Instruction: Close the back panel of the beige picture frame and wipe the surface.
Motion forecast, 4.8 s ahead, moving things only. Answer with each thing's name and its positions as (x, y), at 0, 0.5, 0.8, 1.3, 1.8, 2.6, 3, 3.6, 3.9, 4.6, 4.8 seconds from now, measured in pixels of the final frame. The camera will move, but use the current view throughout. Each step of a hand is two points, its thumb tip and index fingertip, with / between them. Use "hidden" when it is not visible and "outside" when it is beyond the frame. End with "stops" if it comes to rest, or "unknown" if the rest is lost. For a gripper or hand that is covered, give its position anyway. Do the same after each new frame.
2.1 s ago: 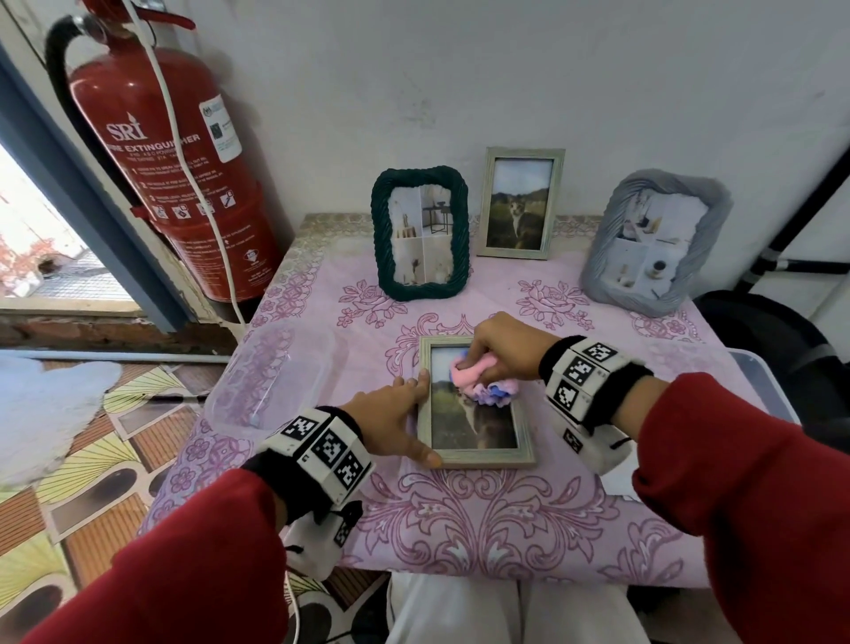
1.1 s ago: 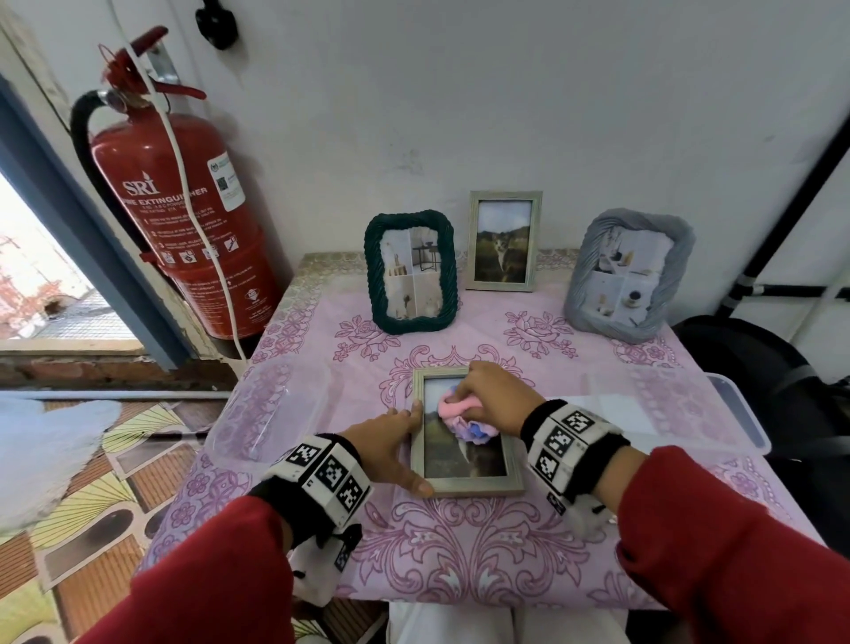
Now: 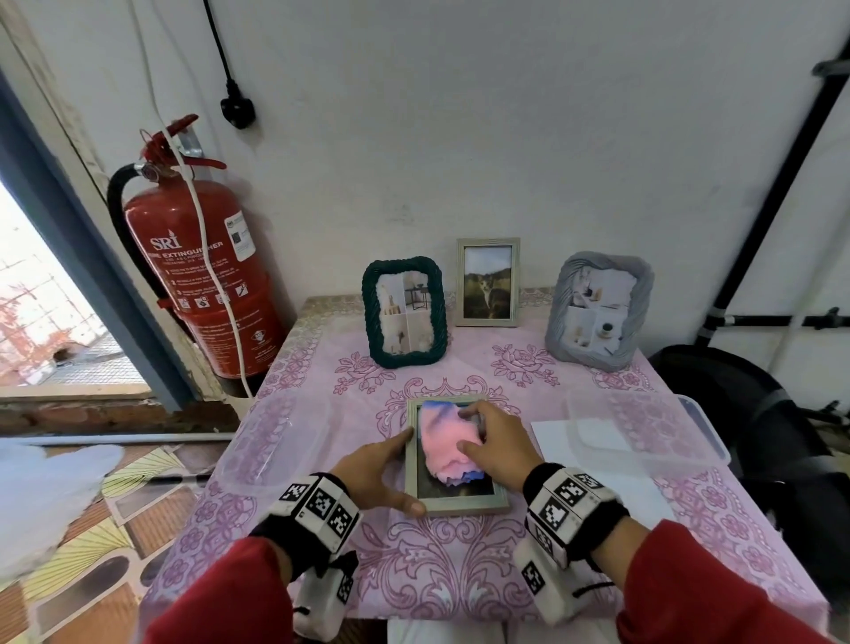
pink and blue cloth: (449, 442) (445, 420) (448, 437) (444, 443) (450, 444) (453, 442) (461, 444) (397, 402) (298, 396) (289, 445) (296, 437)
left hand: (424, 509)/(419, 424) (424, 511)/(419, 424) (423, 510)/(410, 424) (423, 509)/(409, 424) (423, 510)/(409, 424) (441, 440)/(419, 427) (456, 449)/(434, 437) (388, 414)/(401, 385) (294, 400)/(297, 368) (285, 454)/(295, 417) (305, 445)/(302, 432)
right hand: (462, 443)/(461, 415) (455, 419)/(448, 396) (469, 447)/(455, 413) (439, 463)/(428, 421) (480, 398)/(473, 387) (485, 453)/(485, 411) stops

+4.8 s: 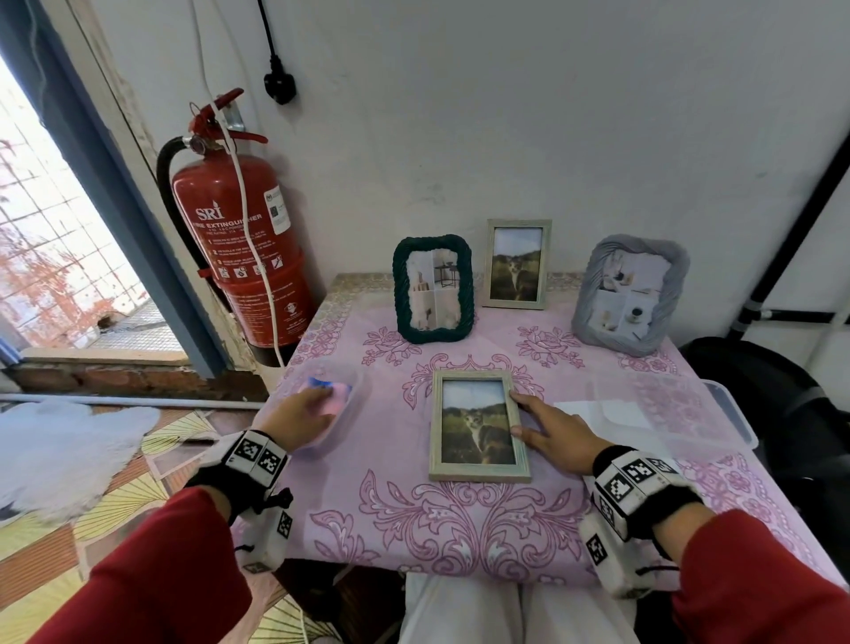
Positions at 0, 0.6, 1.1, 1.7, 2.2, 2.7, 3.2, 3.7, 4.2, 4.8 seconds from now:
beige picture frame with cat photo: (477, 425) (477, 426) (476, 427) (431, 346) (357, 267) (331, 241) (350, 269) stops
left hand: (336, 408)/(333, 397) (388, 376)/(387, 351) (435, 409)/(419, 391) (397, 314)/(389, 290) (316, 240)/(316, 219) (299, 227)/(295, 210) (324, 255)/(319, 243) (323, 259)/(314, 247) (326, 229)/(319, 209) (393, 267)/(395, 245)
right hand: (510, 427)/(511, 392) (500, 425)/(510, 397) (497, 413)/(506, 386) (461, 333)/(468, 285) (387, 261)/(389, 195) (353, 202)/(345, 187) (372, 232)/(365, 220) (378, 232)/(364, 219) (377, 199)/(369, 188) (451, 257)/(435, 252)

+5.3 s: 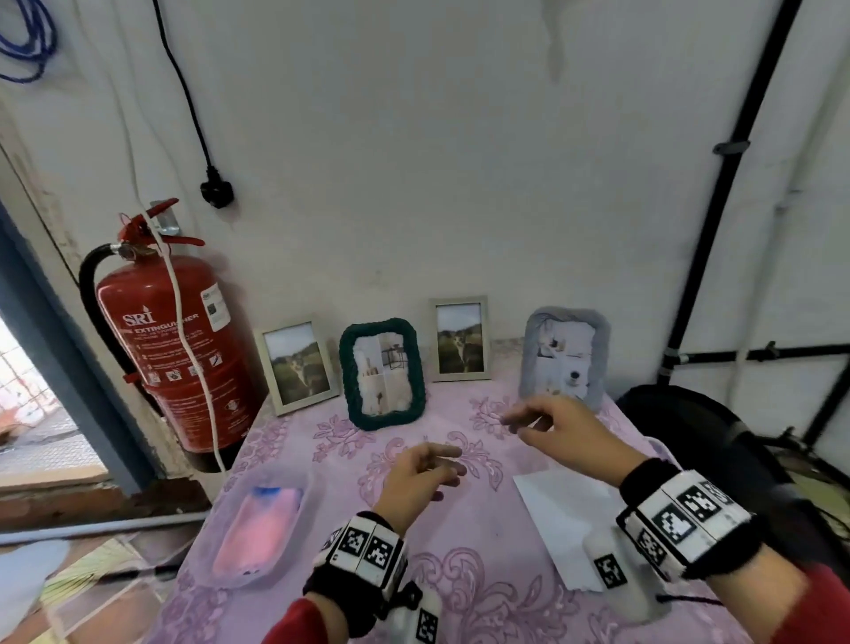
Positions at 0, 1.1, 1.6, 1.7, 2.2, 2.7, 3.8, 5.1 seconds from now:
white paper sheets: (574, 520) (593, 525) (595, 526) (592, 526) (522, 500) (513, 413) (602, 449) (602, 454)
clear plastic container: (614, 445) (630, 473) (623, 475) (622, 475) (619, 478) (606, 468) (603, 481) (603, 481)
left hand: (452, 472)/(463, 456) (548, 519)/(543, 505) (558, 523)/(539, 491) (554, 527)/(535, 492) (481, 495)/(473, 459) (477, 411)/(468, 376) (560, 466)/(543, 417) (561, 477)/(553, 438)
right hand: (525, 432)/(505, 425) (624, 501)/(613, 502) (636, 504)/(617, 505) (633, 503)/(616, 504) (625, 506)/(615, 508) (596, 433)/(587, 417) (652, 466)/(634, 440) (640, 472)/(633, 436)

